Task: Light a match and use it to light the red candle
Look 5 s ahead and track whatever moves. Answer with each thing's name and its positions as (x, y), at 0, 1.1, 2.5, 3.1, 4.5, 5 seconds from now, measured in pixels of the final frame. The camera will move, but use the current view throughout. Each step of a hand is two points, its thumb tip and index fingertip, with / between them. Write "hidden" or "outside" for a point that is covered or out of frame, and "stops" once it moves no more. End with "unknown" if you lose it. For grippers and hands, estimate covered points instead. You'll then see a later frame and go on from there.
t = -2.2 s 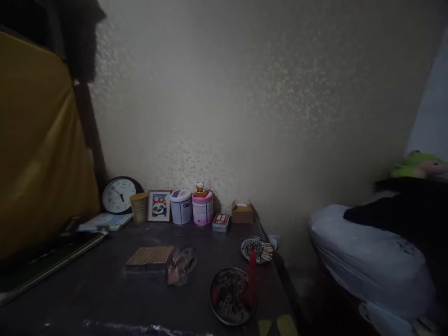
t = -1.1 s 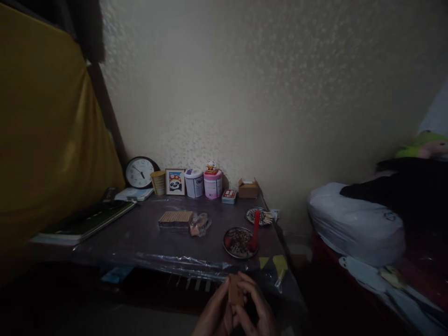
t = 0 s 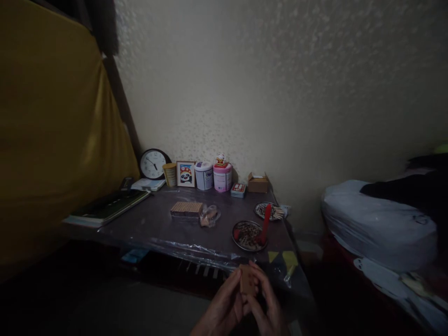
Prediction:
small brown matchbox: (246, 280) (250, 298) (249, 300) (246, 301) (246, 306) (246, 306)
left hand: (240, 270)/(250, 272) (247, 281)/(258, 279) (247, 281)/(261, 291) (246, 284)/(256, 289) (252, 290)/(257, 295) (252, 293)/(257, 295)
right hand: (251, 292)/(249, 270) (259, 281)/(256, 286) (260, 282)/(259, 287) (258, 290)/(254, 296) (256, 297)/(253, 302) (256, 299)/(251, 298)

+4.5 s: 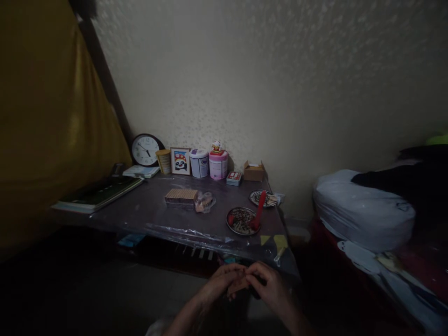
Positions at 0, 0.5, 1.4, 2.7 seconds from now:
small brown matchbox: (239, 283) (239, 283) (238, 288) (234, 267)
left hand: (245, 269)/(249, 273) (244, 271)/(249, 273) (247, 280)/(251, 273) (236, 258)/(238, 251)
right hand: (248, 275)/(245, 280) (248, 277)/(243, 276) (247, 282)/(245, 283) (255, 266)/(255, 269)

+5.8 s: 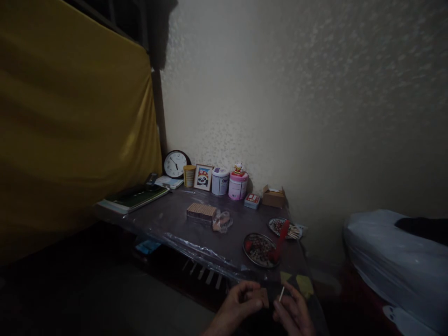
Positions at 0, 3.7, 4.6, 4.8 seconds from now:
small brown matchbox: (258, 298) (256, 303) (266, 298) (267, 297)
wooden matchstick: (281, 294) hidden (285, 297) (297, 313)
left hand: (260, 305)/(258, 289) (256, 304)/(259, 295) (265, 300)/(262, 288) (267, 300)/(264, 289)

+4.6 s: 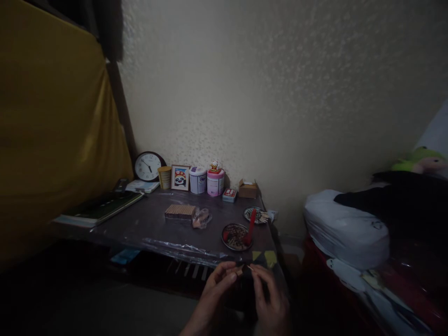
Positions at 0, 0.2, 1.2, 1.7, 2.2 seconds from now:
small brown matchbox: (236, 273) (237, 271) (209, 274) (211, 276) (210, 277)
wooden matchstick: (249, 268) (258, 277) hidden hidden (272, 243)
left hand: (235, 274)/(234, 266) (236, 273)/(235, 266) (208, 273)/(209, 269) (210, 277)/(210, 272) (210, 276)/(211, 273)

